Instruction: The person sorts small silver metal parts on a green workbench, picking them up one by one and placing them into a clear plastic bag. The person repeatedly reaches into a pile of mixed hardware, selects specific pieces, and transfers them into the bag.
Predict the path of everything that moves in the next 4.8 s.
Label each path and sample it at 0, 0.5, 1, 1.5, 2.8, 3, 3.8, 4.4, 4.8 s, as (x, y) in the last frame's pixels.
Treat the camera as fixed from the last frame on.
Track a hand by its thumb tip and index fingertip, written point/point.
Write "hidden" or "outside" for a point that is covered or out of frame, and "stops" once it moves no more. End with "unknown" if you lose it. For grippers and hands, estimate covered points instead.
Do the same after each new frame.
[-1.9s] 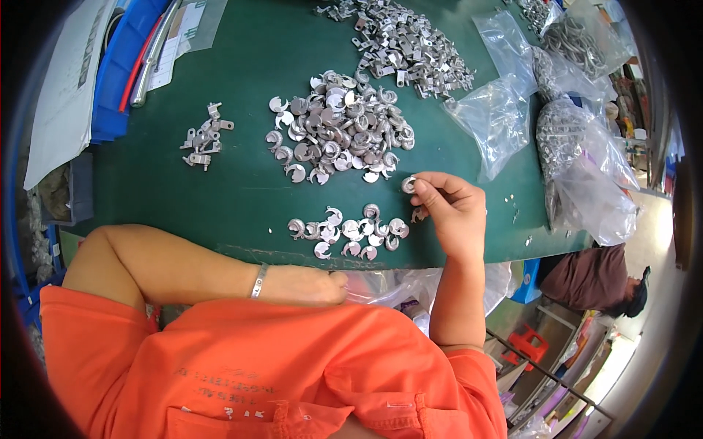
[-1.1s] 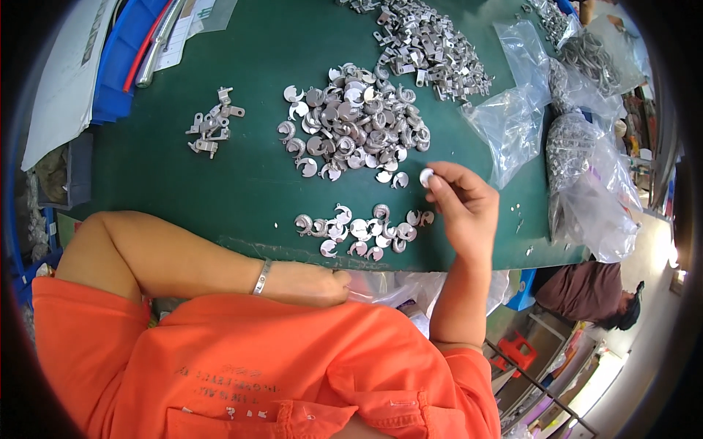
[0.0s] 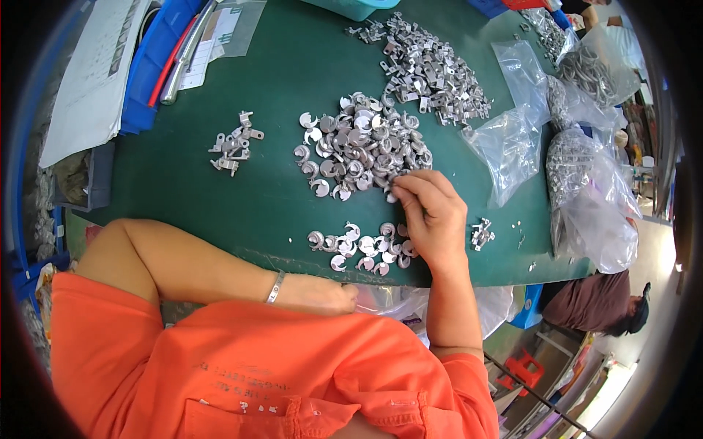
round silver notched part: (395, 182) (425, 204) hidden hidden hidden hidden hidden hidden hidden
round silver notched part: hidden hidden hidden (407, 189) (413, 229) hidden hidden hidden hidden
right hand: (405, 190)/(406, 179) (432, 204)/(428, 197) (407, 200)/(407, 195) (407, 204)/(409, 194) (427, 220)/(423, 210) (421, 193)/(418, 181) (418, 216)/(419, 210) (422, 200)/(416, 191) (419, 173)/(421, 162)

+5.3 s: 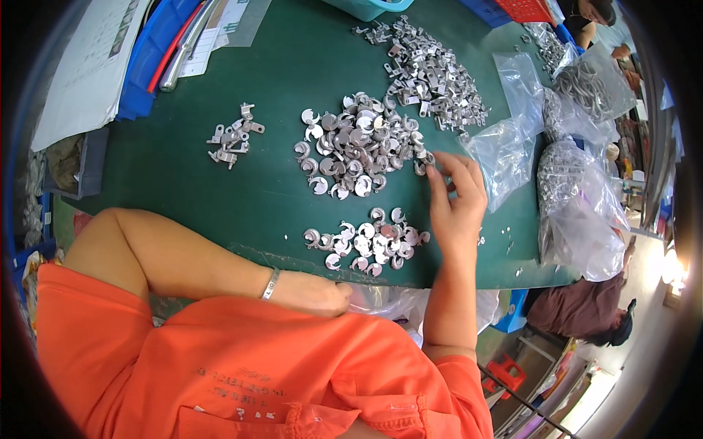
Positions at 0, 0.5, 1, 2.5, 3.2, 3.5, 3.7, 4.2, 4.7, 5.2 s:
small silver metal piece: (429, 160) (422, 209) (444, 187) hidden hidden hidden hidden hidden hidden hidden
round silver notched part: hidden hidden hidden (425, 154) (427, 156) (434, 174) (440, 178) hidden hidden hidden
right hand: (432, 172)/(436, 162) (431, 214)/(434, 207) (450, 184)/(447, 179) (441, 196)/(438, 190) (435, 167)/(440, 154) (443, 172)/(441, 166) (443, 183)/(444, 176) (434, 165)/(433, 158) (423, 189)/(424, 177) (423, 182)/(425, 176)

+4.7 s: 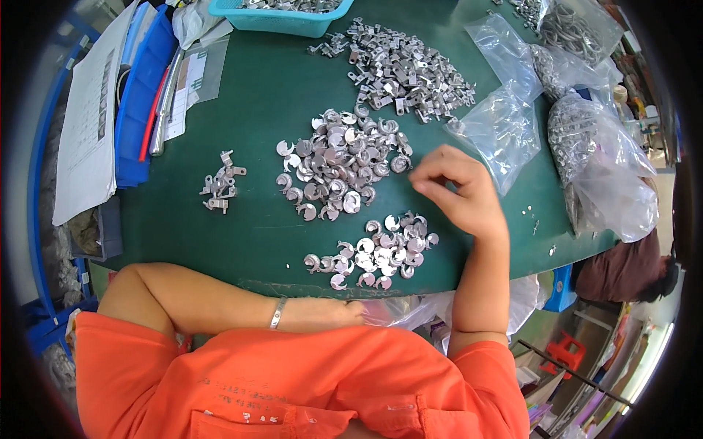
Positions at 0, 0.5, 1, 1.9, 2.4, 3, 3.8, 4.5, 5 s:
round silver notched part: hidden hidden hidden (404, 139) (404, 139) (414, 220) hidden hidden hidden
round silver notched part: hidden hidden hidden hidden hidden hidden hidden (356, 199) (371, 239)
right hand: (418, 189)/(416, 176) (416, 182)/(416, 175) (416, 166)/(415, 158) (417, 171)/(415, 157) (430, 148)/(423, 140) (419, 213)/(416, 200) (382, 194)/(390, 184) (366, 210)/(365, 193) (384, 235)/(377, 228)

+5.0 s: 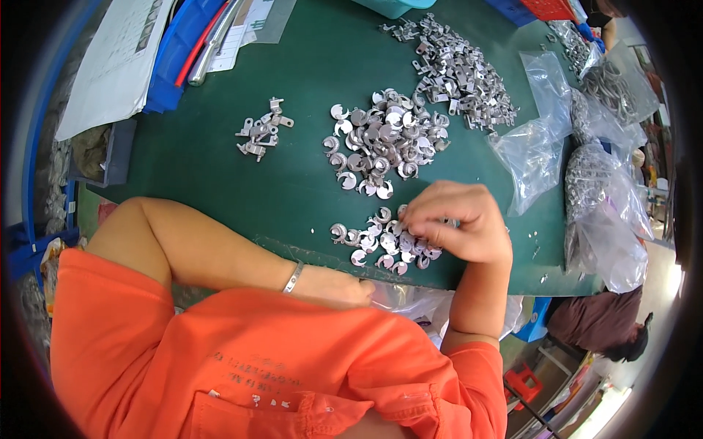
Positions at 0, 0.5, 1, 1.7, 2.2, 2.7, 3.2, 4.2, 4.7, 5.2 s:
round silver notched part: hidden hidden hidden (410, 164) (426, 182) hidden hidden hidden hidden hidden
round silver notched part: hidden hidden hidden hidden hidden hidden hidden (411, 180) (389, 183) (408, 193)
left hand: (345, 312)/(349, 297) (346, 312)/(348, 297) (347, 308)/(348, 296) (348, 307)/(349, 296) (349, 306)/(350, 296) (372, 283)/(359, 291) (359, 295)/(353, 292) (349, 309)/(345, 302) stops
right hand: (417, 222)/(413, 214) (420, 186)/(414, 178) (416, 181)/(420, 166) (420, 176)/(418, 157) (436, 191)/(438, 185) (409, 209)/(408, 206) (411, 175)/(416, 176) (444, 180)/(438, 170) (402, 197)/(403, 187) (420, 191)/(413, 179)

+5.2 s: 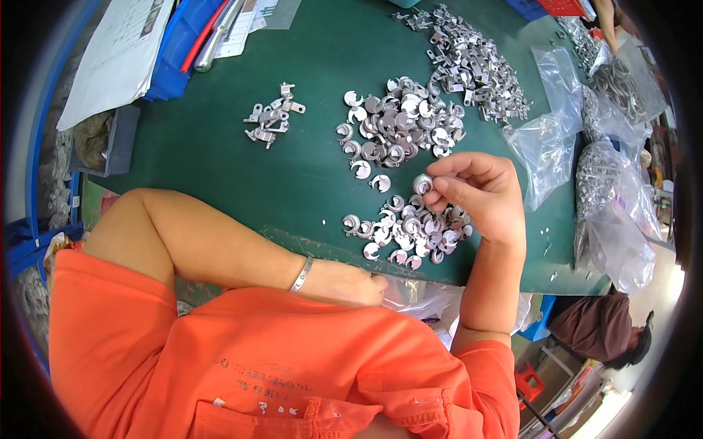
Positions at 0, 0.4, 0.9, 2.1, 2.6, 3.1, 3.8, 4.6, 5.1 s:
round silver notched part: hidden hidden hidden hidden (365, 169) (384, 209) hidden hidden hidden
left hand: (356, 303)/(357, 292) (356, 305)/(356, 295) (360, 306)/(358, 295) (372, 307)/(371, 291) (377, 310)/(378, 297) stops
right hand: (435, 182)/(428, 170) (396, 191)/(394, 177) (402, 181)/(400, 165) (430, 190)/(425, 184) (383, 186)/(369, 170) (396, 202)/(389, 194) (413, 168)/(404, 151) (374, 163)/(350, 145) (400, 175)/(388, 156)

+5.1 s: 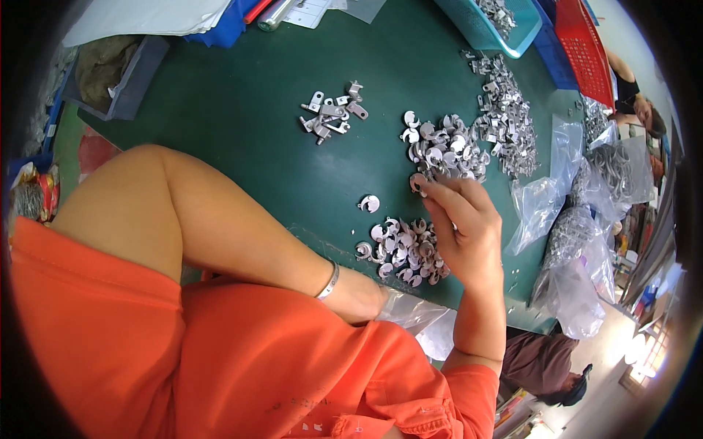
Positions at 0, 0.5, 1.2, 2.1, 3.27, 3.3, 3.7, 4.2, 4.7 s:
round silver notched part: (418, 183) (443, 198) hidden hidden hidden hidden hidden hidden hidden
round silver notched part: hidden hidden hidden hidden hidden hidden (449, 178) (449, 210) hidden
left hand: (362, 317)/(367, 303) (361, 314)/(360, 303) (360, 314)/(357, 298) (358, 313)/(358, 297) (354, 311)/(348, 298) stops
right hand: (430, 204)/(429, 186) (447, 204)/(445, 195) (435, 235)/(445, 232) (439, 230)/(437, 217) (451, 211)/(449, 206) (451, 215)/(449, 211) (458, 185)/(461, 174) (457, 217)/(453, 211) (453, 197)/(452, 188)

